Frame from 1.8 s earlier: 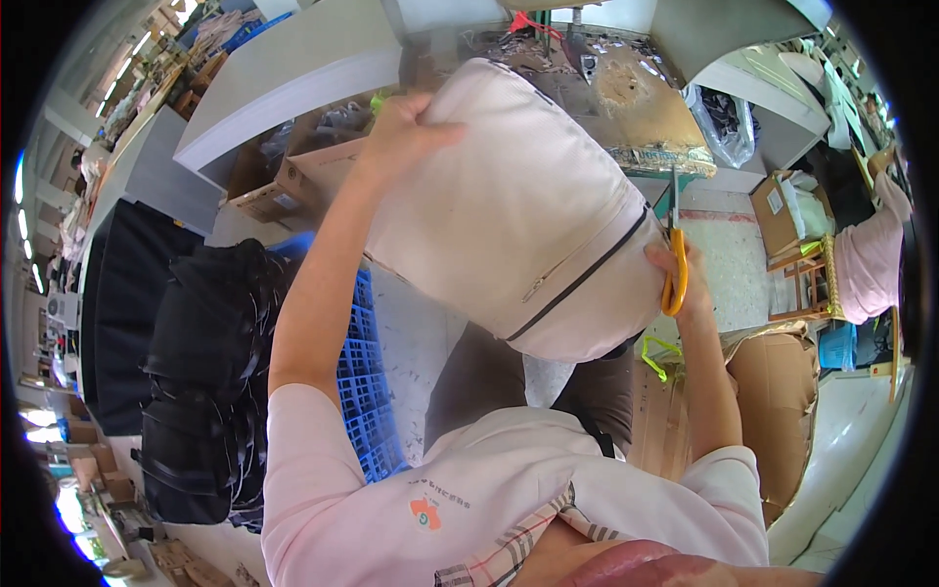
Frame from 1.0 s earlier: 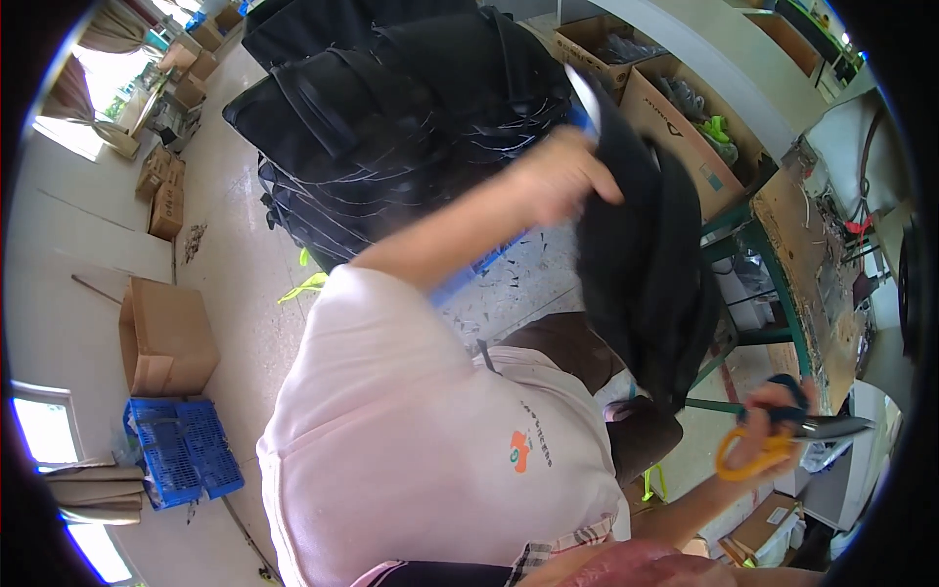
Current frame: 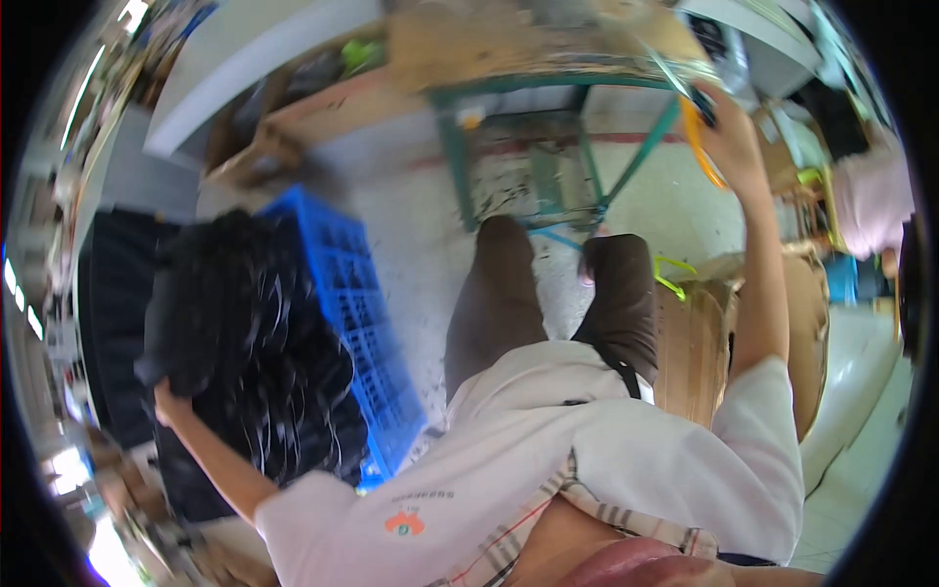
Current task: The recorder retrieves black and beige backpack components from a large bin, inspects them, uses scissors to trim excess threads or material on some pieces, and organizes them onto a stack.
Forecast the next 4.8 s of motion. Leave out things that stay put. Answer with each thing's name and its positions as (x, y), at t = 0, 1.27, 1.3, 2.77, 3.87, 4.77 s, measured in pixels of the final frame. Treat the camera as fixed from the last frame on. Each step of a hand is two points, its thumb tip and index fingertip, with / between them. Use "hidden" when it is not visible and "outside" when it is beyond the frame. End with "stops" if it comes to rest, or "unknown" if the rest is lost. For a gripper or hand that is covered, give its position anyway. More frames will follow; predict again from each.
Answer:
black and beige backpack panel: (198, 308) hidden hidden hidden (188, 338) (188, 338)
yellow and teal scissors: (693, 112) hidden hidden (689, 51) stops
black and beige backpack panel: hidden (710, 387) (708, 389) (767, 305) (443, 20) (497, 92)
left hand: (174, 360)/(171, 355) (405, 320)/(406, 320) (406, 320)/(406, 318) (505, 119)/(483, 51) outside (394, 83)/(393, 59)
right hand: (700, 126)/(706, 93) (671, 388)/(675, 382) (673, 382)/(676, 375) (811, 426)/(850, 365) (577, 25)/(568, 28) (617, 89)/(600, 70)

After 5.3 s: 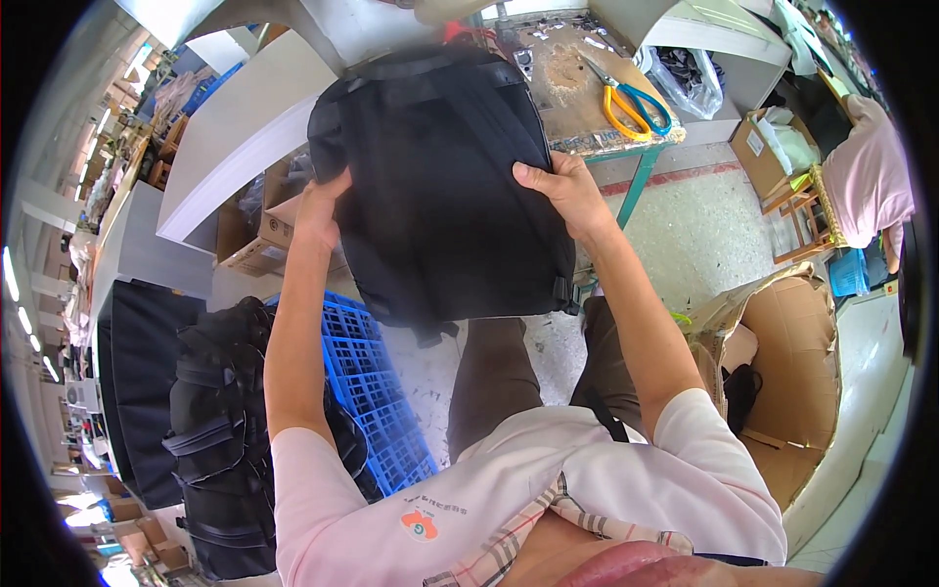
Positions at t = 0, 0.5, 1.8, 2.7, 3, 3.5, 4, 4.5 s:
black and beige backpack panel: (443, 188) (501, 284) (455, 208) (478, 191) (482, 199) (441, 305) (320, 310) (407, 259)
left hand: (350, 167)/(352, 159) (375, 192)/(367, 126) (397, 100)/(363, 106) (429, 81)/(394, 79) (448, 97)/(408, 96) (522, 278)/(507, 254) (214, 343)/(214, 323) (299, 329)/(289, 275)
right hand: (517, 170)/(511, 167) (552, 206)/(526, 204) (567, 198)/(565, 208) (584, 171)/(581, 179) (601, 187)/(598, 195) (560, 255)/(549, 238) (487, 335)/(477, 306) (530, 238)/(521, 227)

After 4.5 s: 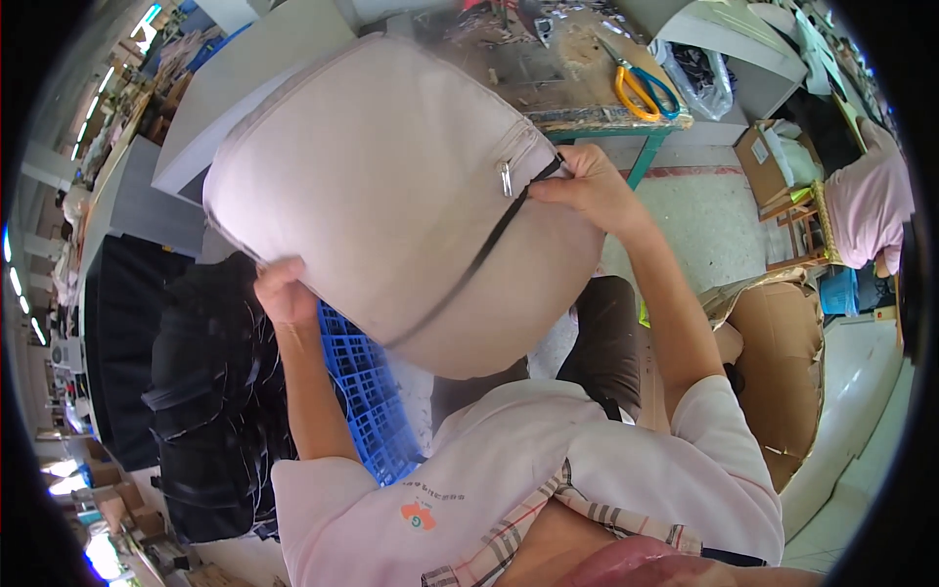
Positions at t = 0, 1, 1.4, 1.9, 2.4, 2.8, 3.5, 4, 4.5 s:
black and beige backpack panel: (411, 205) (389, 159) (426, 121) (442, 121) (440, 124) (436, 120) (483, 233) (371, 244) (434, 168)
left hand: (292, 271)/(288, 217) (237, 274)/(241, 226) (275, 152)/(280, 124) (300, 146)/(304, 119) (295, 171)/(299, 145) (291, 170)/(294, 147) (376, 266)/(350, 223) (268, 240)/(269, 221) (298, 188)/(302, 167)
right hand: (538, 198)/(529, 187) (550, 144)/(546, 137) (547, 100)/(550, 93) (563, 102)/(567, 91) (548, 90)/(551, 76) (540, 77)/(543, 65) (491, 209)/(498, 178) (526, 260)/(533, 207) (554, 196)/(546, 196)

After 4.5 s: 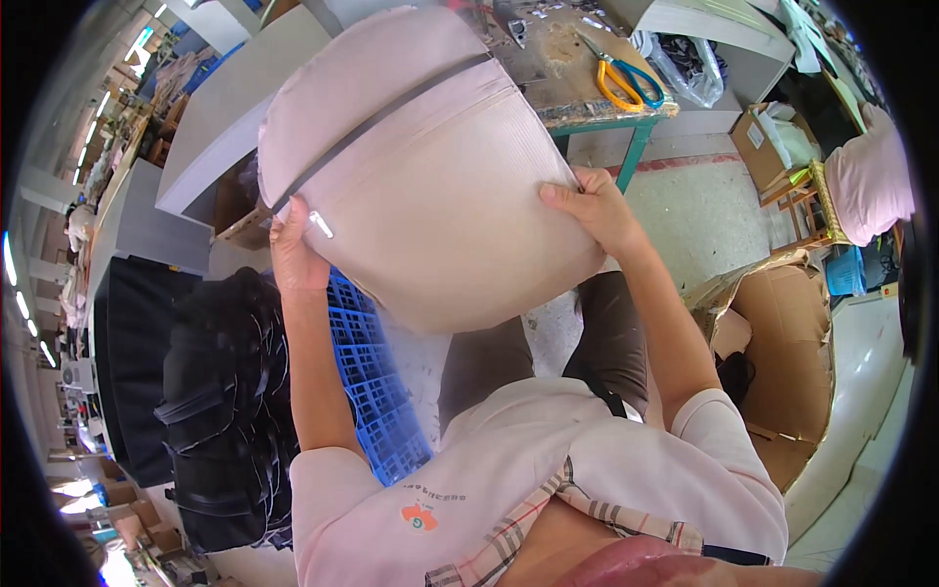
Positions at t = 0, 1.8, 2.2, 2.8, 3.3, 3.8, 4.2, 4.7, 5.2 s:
black and beige backpack panel: (425, 173) (140, 390) (230, 464) (238, 446) (216, 445) (242, 425) (239, 455) (248, 448) (227, 435)
right hand: (544, 193)/(537, 194) (137, 394)/(119, 387) (268, 418)/(244, 403) (543, 281)/(535, 269) (564, 291)/(555, 277) (507, 309)/(501, 291) (219, 425)/(189, 403) (240, 441)/(225, 421) (238, 429)/(214, 413)

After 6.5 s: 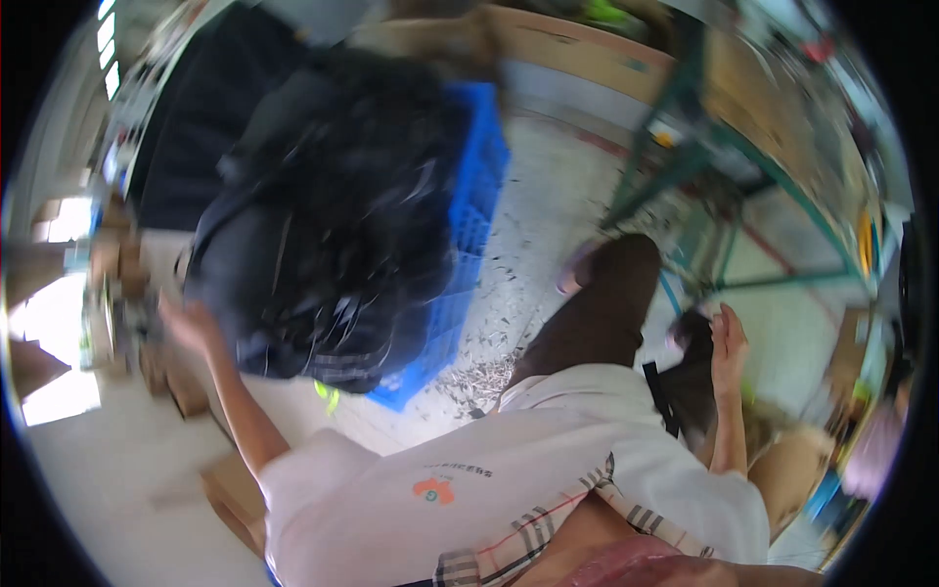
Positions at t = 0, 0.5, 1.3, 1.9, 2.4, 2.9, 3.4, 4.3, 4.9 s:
black and beige backpack panel: hidden (733, 483) (696, 472) (728, 499) (758, 472) (730, 280) (699, 192) (720, 150) (687, 111)
left hand: (187, 307)/(165, 294) (557, 286)/(559, 269) (510, 296)/(513, 300) (761, 399)/(772, 385) (774, 521)/(796, 514) (673, 330)/(716, 294) (579, 150)/(591, 118) (676, 81)/(670, 64) (770, 92)/(776, 84)
right hand: (718, 317)/(720, 303) (702, 529)/(706, 526) (681, 451)/(682, 448) (717, 505)/(726, 504) (750, 475)/(758, 468) (817, 481)/(848, 451) (778, 296)/(775, 275) (806, 226)/(799, 213) (828, 215)/(835, 196)

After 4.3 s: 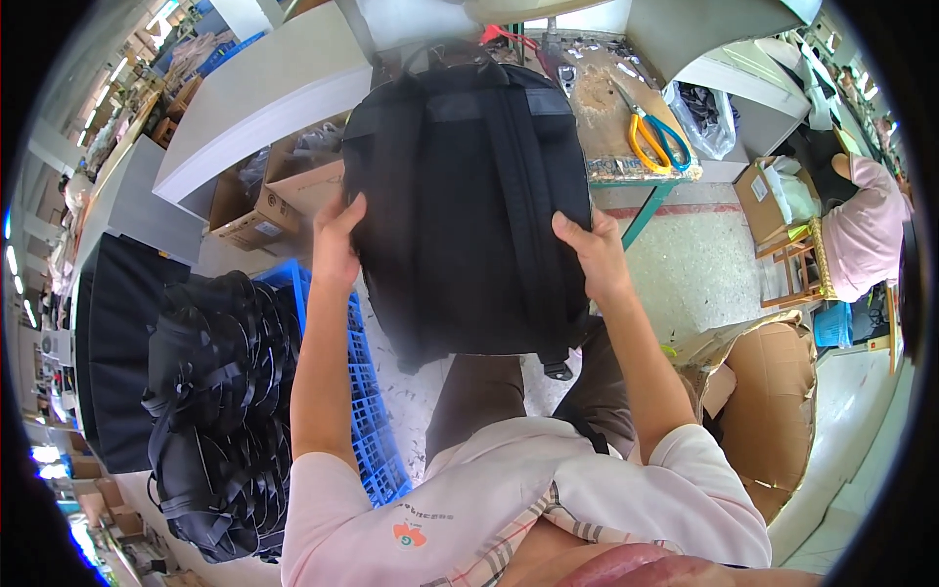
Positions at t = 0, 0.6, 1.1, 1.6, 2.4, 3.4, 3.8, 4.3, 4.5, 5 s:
black and beige backpack panel: (467, 208) (395, 214) (413, 148) (447, 214) (399, 276) (487, 215) (495, 215) (483, 209) (484, 205) (494, 305)
left hand: (365, 202)/(366, 183) (395, 165)/(407, 145) (432, 71)/(424, 56) (429, 161)/(427, 136) (277, 281)/(249, 279) (351, 148)/(346, 137) (361, 144)/(353, 130) (338, 153)/(332, 142) (339, 148)/(332, 137) (460, 323)/(462, 244)
right hand: (557, 218)/(550, 210) (557, 195)/(560, 167) (545, 135)/(543, 139) (561, 189)/(562, 187) (479, 311)/(460, 276) (605, 212)/(594, 201) (614, 212)/(603, 206) (601, 188)/(589, 183) (603, 180)/(590, 177) (520, 309)/(506, 294)

